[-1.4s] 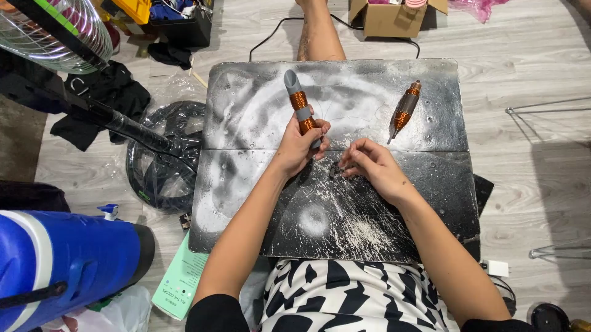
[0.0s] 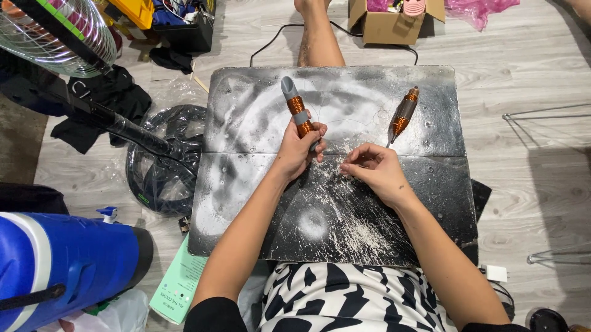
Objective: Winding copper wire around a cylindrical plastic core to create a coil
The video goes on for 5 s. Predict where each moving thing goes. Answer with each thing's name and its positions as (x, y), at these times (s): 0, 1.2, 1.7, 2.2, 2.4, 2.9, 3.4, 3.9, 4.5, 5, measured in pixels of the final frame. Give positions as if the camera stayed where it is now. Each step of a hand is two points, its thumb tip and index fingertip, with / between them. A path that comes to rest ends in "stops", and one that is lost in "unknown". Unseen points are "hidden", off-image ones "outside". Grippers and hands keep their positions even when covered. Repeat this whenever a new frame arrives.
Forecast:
thin loose copper wire strand: hidden hidden hidden hidden hidden hidden hidden (338, 166) (339, 163) (347, 155)
right hand: (344, 169)/(352, 161) (359, 150)/(353, 153) (356, 152)/(360, 147) (342, 162)/(340, 153) (343, 165)/(345, 153) (348, 161)/(352, 156) (351, 158)/(344, 161) (344, 171)/(342, 165) (337, 167)/(342, 166) (358, 159)/(349, 167)

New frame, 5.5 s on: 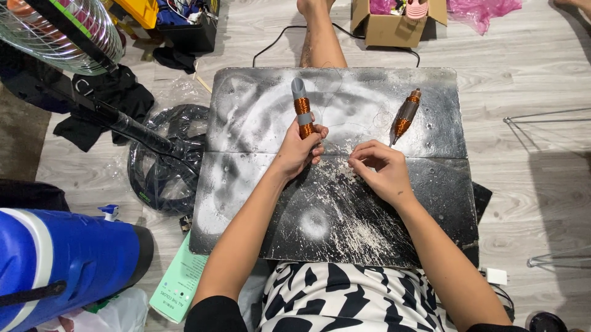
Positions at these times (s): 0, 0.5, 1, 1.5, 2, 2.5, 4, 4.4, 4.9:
gray plastic tube wound with copper wire: (304, 118) (304, 118) (301, 117) (299, 117) (295, 116) (289, 115) (288, 114) (295, 115) (297, 116)
thin loose copper wire strand: (350, 156) (355, 147) (359, 143) (360, 134) (362, 142) (370, 136) hidden (367, 130) (368, 127)
left hand: (319, 137)/(313, 118) (318, 137)/(312, 118) (315, 135)/(309, 116) (313, 135)/(308, 116) (309, 130)/(301, 115) (306, 124)/(296, 110) (307, 120)/(294, 108) (315, 124)/(302, 110) (317, 126)/(306, 113)
right hand: (352, 160)/(352, 160) (359, 154)/(355, 156) (376, 146)/(363, 152) (375, 143)/(372, 139) (364, 158)/(364, 162) (380, 148)/(387, 167) (369, 166)/(368, 178) (373, 160)/(375, 132) (379, 145)/(395, 114)

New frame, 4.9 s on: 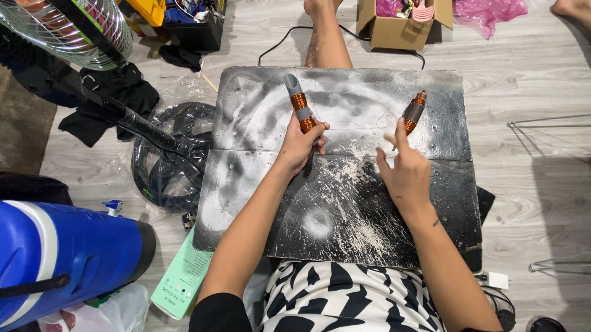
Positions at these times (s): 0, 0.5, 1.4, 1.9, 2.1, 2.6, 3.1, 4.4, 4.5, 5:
thin loose copper wire strand: (374, 127) (378, 128) (378, 130) (377, 128) (378, 127) (373, 127) (371, 126) (371, 128) (371, 128) (360, 131)
left hand: (324, 125)/(312, 112) (326, 126)/(316, 112) (324, 126)/(311, 113) (320, 125)/(308, 113) (321, 124)/(308, 113) (324, 126)/(311, 114) (317, 124)/(305, 113) (312, 122)/(300, 110) (313, 122)/(300, 110) (317, 124)/(304, 111)
right hand: (384, 146)/(402, 115) (413, 142)/(407, 137) (407, 159)/(399, 153) (399, 155)/(399, 132) (401, 143)/(404, 129) (424, 144)/(401, 134) (381, 171)/(377, 174) (365, 172)/(360, 166) (364, 173)/(359, 166) (364, 173)/(359, 172)

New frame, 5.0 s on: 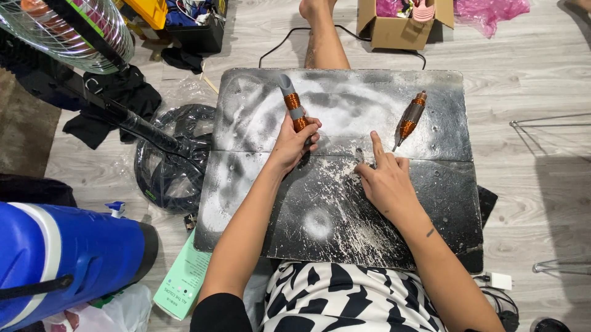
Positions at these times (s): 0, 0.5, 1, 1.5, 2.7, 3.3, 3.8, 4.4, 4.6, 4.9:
gray plastic tube wound with copper wire: (297, 114) (305, 115) (315, 120) (325, 123) (311, 116) (311, 116) (320, 121) (303, 115) stops
thin loose copper wire strand: (360, 131) (349, 135) (337, 138) (343, 142) (356, 138) (354, 132) (349, 133) (362, 126) (360, 129) (363, 135)
left hand: (317, 124)/(304, 111) (324, 127)/(312, 111) (334, 135)/(323, 117) (339, 141)/(335, 126) (329, 133)/(322, 118) (330, 131)/(321, 117) (338, 137)/(332, 122) (322, 126)/(314, 113) stops
right hand: (365, 173)/(359, 172) (360, 162)/(364, 144) (343, 149)/(339, 139) (351, 145)/(347, 143) (366, 139)/(366, 135) (363, 136)/(363, 134) (356, 142)/(351, 133) (392, 124)/(389, 124) (371, 141)/(371, 129) (375, 140)/(375, 138)

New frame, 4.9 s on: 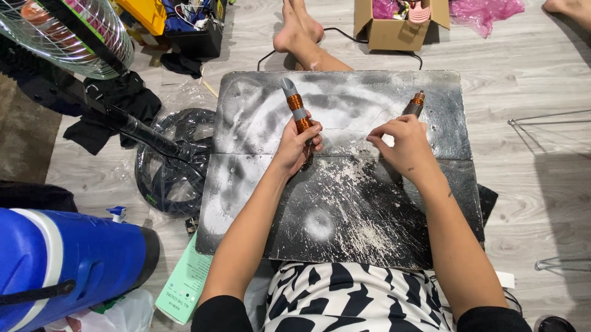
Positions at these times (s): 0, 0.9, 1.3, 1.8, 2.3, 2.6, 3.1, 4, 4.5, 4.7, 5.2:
gray plastic tube wound with copper wire: (300, 114) (303, 116) (297, 115) (295, 113) (300, 114) (300, 114) (301, 115) (324, 131) (332, 141) (333, 142) (338, 141)
thin loose copper wire strand: (360, 135) (363, 121) (365, 117) (365, 123) (365, 132) (357, 140) (353, 142) (362, 126) (360, 145) (359, 159) (363, 159)
left hand: (320, 126)/(310, 114) (319, 129)/(311, 117) (316, 124)/(307, 114) (314, 125)/(305, 114) (320, 127)/(311, 113) (321, 126)/(311, 115) (320, 126)/(311, 114) (336, 149)/(334, 134) (347, 158)/(346, 144) (354, 157)/(349, 143) (360, 157)/(350, 142)
right hand: (372, 139)/(371, 137) (396, 112)/(388, 112) (407, 112)/(399, 111) (399, 123)/(398, 122) (389, 140)/(387, 135) (361, 146)/(366, 144) (358, 149)/(355, 145) (375, 127)/(369, 130) (373, 146)/(367, 147) (369, 160)/(365, 166) (360, 176)/(361, 186)

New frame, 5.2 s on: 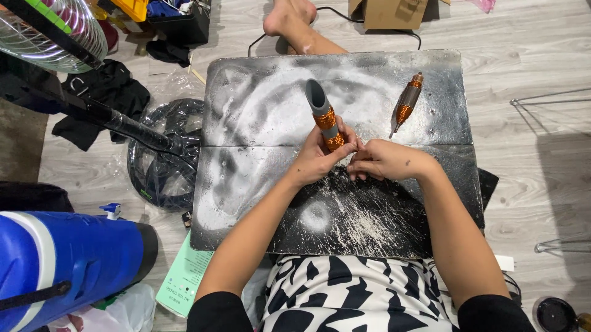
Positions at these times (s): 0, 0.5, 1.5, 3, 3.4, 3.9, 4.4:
gray plastic tube wound with copper wire: (330, 130) (315, 118) (299, 112) (312, 114) (318, 115) (308, 111) (304, 112)
thin loose copper wire strand: (357, 148) (370, 128) hidden (342, 130) (346, 130) stops
left hand: (354, 146)/(343, 131) (339, 127)/(328, 116) (322, 117)/(310, 109) (334, 126)/(325, 114) (337, 133)/(329, 117) (331, 125)/(320, 111) (327, 122)/(318, 109)
right hand: (354, 166)/(356, 176) (402, 111)/(396, 115) (335, 174)/(328, 156) (350, 134)/(347, 130) (354, 131)/(351, 130) (363, 122)/(360, 118) (360, 129)/(358, 125)

